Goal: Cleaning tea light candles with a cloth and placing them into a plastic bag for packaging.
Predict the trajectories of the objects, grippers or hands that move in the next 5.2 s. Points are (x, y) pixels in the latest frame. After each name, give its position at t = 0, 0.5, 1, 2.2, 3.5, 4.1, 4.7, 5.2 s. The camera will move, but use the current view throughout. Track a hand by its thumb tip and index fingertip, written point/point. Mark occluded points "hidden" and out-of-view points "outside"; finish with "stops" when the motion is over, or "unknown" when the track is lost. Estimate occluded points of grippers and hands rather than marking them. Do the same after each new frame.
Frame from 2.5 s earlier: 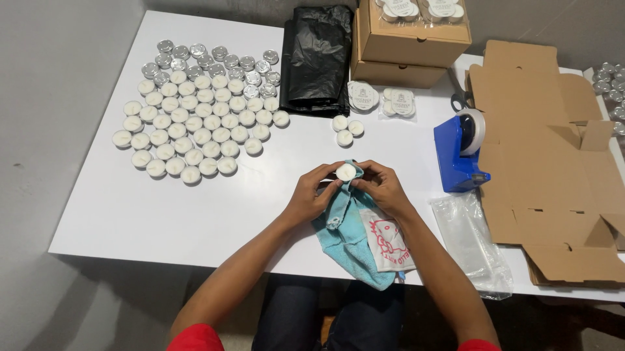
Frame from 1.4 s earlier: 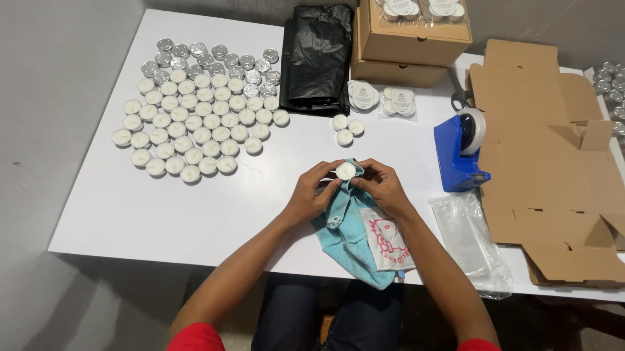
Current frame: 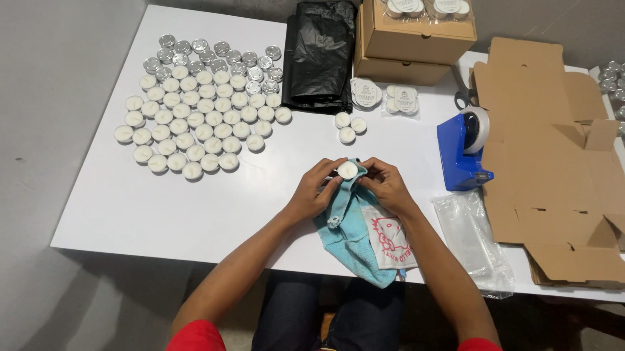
turquoise Hello Kitty cloth: (362, 229) (362, 229) (363, 230) (359, 225) (377, 225) (533, 195) stops
white tea light candle: (348, 170) (348, 167) (346, 168) (334, 133) stops
left hand: (340, 178)/(348, 157) (346, 178)/(345, 157) (345, 176)/(342, 157) (334, 141)/(325, 128) (319, 145)/(320, 145) stops
right hand: (357, 178)/(356, 169) (355, 177)/(353, 164) (357, 173)/(358, 166) (355, 170)/(356, 164) (380, 229)/(388, 207) (550, 189)/(577, 185) (515, 301)/(508, 301) (486, 274)/(503, 264)

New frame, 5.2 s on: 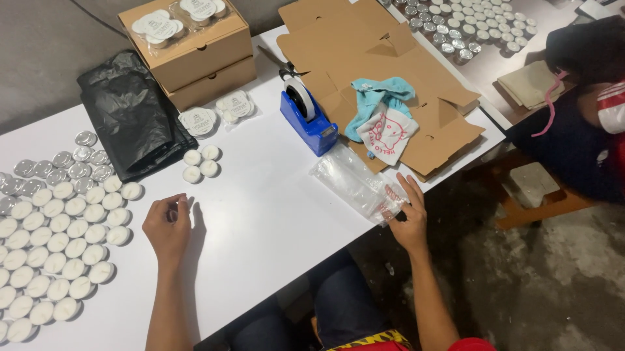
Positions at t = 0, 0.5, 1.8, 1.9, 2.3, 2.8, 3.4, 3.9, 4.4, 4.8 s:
small clear plastic bag: hidden (357, 182) (360, 185) (362, 185) (378, 194) (468, 205) (243, 198) (199, 186) (196, 191) (197, 195)
left hand: (180, 198)/(181, 198) (181, 198)/(182, 198) (181, 199)/(182, 198) (180, 199)/(182, 198) (180, 199)/(181, 197) (178, 200)/(181, 196) (158, 199)/(185, 184) (150, 198)/(172, 180) (156, 197)/(159, 189) (148, 200)/(157, 188)
right hand: (381, 205)/(386, 188) (381, 197)/(386, 192) (381, 202)/(383, 195) (384, 200)/(388, 198) (410, 205)/(410, 207) (473, 217)/(477, 218) (260, 180)/(266, 172) (217, 167)/(223, 163) (235, 151)/(234, 153) (205, 186)/(216, 164)

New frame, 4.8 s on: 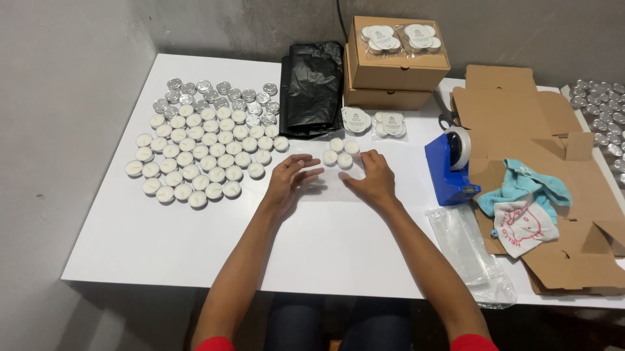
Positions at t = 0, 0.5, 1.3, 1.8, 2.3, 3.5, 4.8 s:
white tea light candle: (345, 160) (346, 163) (368, 162) (360, 164) (346, 176) (318, 178) (319, 179)
white tea light candle: (352, 148) (352, 148) (352, 148) (352, 148) (352, 148) (352, 148) (357, 164)
left hand: (306, 161)/(314, 156) (328, 179)/(328, 163) (318, 167)/(316, 154) (319, 168)/(318, 156) (325, 170)/(330, 160) (317, 163)/(326, 156) (318, 168)/(327, 160)
right hand: (340, 174)/(355, 162) (343, 172)/(355, 163) (364, 169)/(371, 159) (356, 174)/(363, 162) (347, 188)/(349, 167) (357, 160)/(359, 147) (358, 178)/(358, 154)

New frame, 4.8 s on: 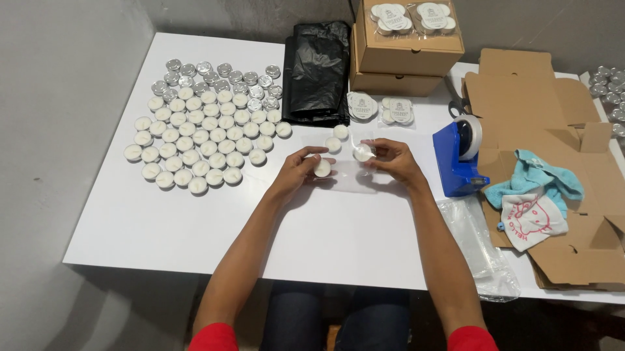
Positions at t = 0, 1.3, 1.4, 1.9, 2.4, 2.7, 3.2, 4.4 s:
white tea light candle: (333, 144) (333, 144) (333, 144) (333, 145) (368, 151) (375, 150) stops
white tea light candle: (322, 168) (328, 173) (323, 167) (301, 148) (319, 165) (317, 164) (323, 170) (323, 173)
white tea light candle: (362, 153) (326, 156) (319, 150) (288, 133) (314, 148) (314, 148) (320, 152) (319, 155)
white tea light candle: (341, 132) (341, 132) (341, 132) (340, 132) (382, 150) (392, 148) (381, 150) (340, 170)
small clear plastic bag: (344, 168) (348, 169) (344, 162) (312, 120) (342, 157) (341, 159) (347, 162) (346, 167)
left hand: (322, 157)/(331, 149) (328, 162)/(337, 155) (322, 157)/(330, 149) (290, 139)/(301, 130) (317, 153)/(327, 146) (316, 151)/(326, 144) (321, 156)/(332, 152) (325, 165)/(330, 154)
right hand: (363, 167)/(364, 143) (362, 162)/(348, 154) (374, 149)/(363, 146) (342, 164)/(330, 144) (375, 156)/(380, 154) (394, 160)/(399, 138) (374, 163)/(383, 142) (399, 152)/(392, 149)

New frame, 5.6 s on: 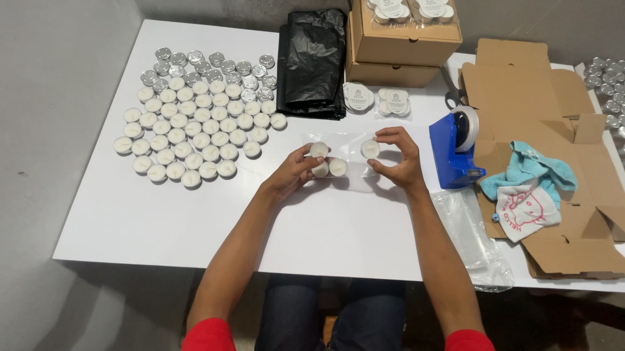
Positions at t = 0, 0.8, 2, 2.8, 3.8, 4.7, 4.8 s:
white tea light candle: (370, 149) (338, 155) (338, 166) stops
white tea light candle: (320, 169) (322, 173) (354, 180) stops
white tea light candle: (319, 150) (319, 155) (336, 180) (334, 179) stops
white tea light candle: (338, 168) (340, 173) (355, 165) stops
left hand: (326, 160)/(328, 148) (330, 163)/(335, 155) (331, 166)/(334, 159) (329, 158)/(341, 147) stops
right hand: (367, 160)/(375, 141) (355, 161)/(347, 147) (357, 152)/(354, 141) (358, 149)/(356, 151) (362, 149)/(351, 148) (360, 104)/(370, 96) (365, 100)/(371, 94)

